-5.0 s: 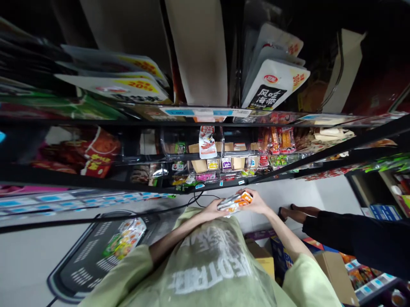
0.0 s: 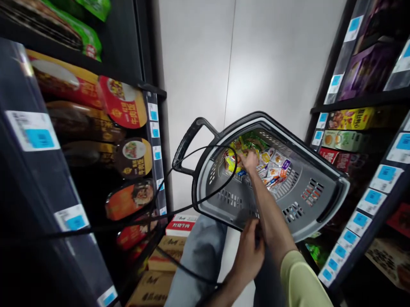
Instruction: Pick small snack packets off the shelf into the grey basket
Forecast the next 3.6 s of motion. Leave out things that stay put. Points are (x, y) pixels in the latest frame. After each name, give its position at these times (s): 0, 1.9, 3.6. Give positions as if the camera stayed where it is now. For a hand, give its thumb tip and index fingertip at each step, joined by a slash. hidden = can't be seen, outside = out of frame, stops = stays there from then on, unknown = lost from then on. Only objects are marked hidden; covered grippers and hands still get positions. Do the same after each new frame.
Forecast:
bunch of bright yellow snack packets: (233, 161) (252, 230) hidden
left hand: (258, 239)/(266, 227) (265, 240)/(253, 223) unknown
right hand: (240, 153)/(243, 151) (272, 196)/(271, 196) unknown

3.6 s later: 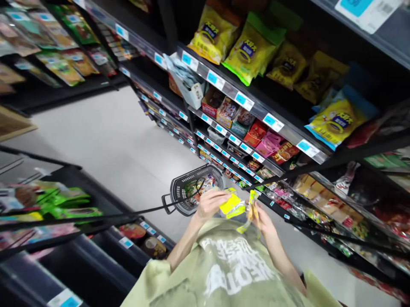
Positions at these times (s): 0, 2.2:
bunch of bright yellow snack packets: (235, 206) (304, 234)
left hand: (225, 202)/(227, 202) (301, 220)/(292, 217)
right hand: (253, 202)/(250, 203) (319, 229)/(313, 229)

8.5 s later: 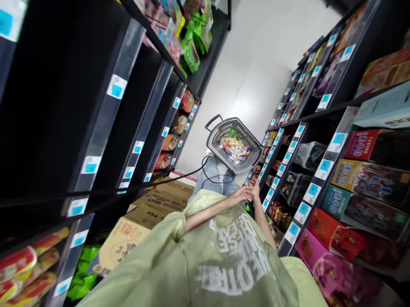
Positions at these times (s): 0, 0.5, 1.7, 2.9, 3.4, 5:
bunch of white and yellow snack packets: hidden hidden (232, 133) (232, 138) (233, 138) (151, 136)
left hand: (252, 198)/(254, 192) (242, 157)/(242, 154) (230, 150)/(229, 152) (230, 150)/(231, 154) (232, 152)/(232, 154) unknown
right hand: (249, 179)/(252, 177) (241, 161)/(241, 158) unknown

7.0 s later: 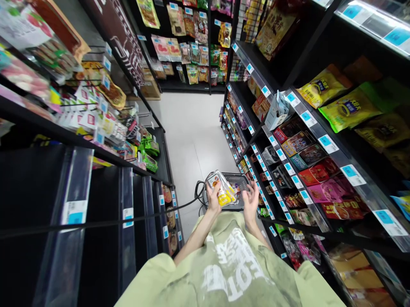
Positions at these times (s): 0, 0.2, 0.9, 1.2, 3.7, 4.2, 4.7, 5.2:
bunch of white and yellow snack packets: (222, 189) (225, 190) (230, 189) (231, 186) (237, 203) (273, 245) (293, 291) outside
left hand: (220, 183)/(215, 176) (225, 185)/(222, 179) (235, 190)/(217, 178) (239, 187)/(224, 179) (243, 205)/(237, 191) (268, 225)/(270, 222) (299, 303)/(291, 285) outside/(304, 303)
right hand: (245, 192)/(255, 181) (239, 199)/(245, 182) (254, 185)/(245, 178) (252, 185)/(241, 179) unknown

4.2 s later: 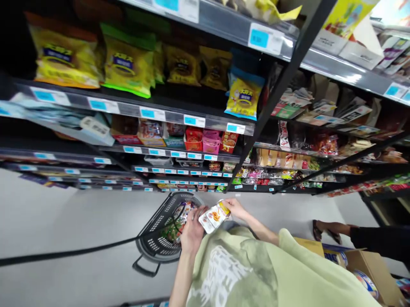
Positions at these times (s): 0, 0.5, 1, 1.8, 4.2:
bunch of white and yellow snack packets: (215, 217) (250, 213) (262, 205) (260, 202) hidden
left hand: (192, 218)/(198, 210) (256, 213)/(250, 209) (269, 212)/(261, 205) (266, 210)/(260, 201) (260, 194)/(258, 195)
right hand: (219, 200)/(220, 209) (248, 197)/(250, 202) (262, 192)/(261, 197) (262, 187)/(258, 192) unknown

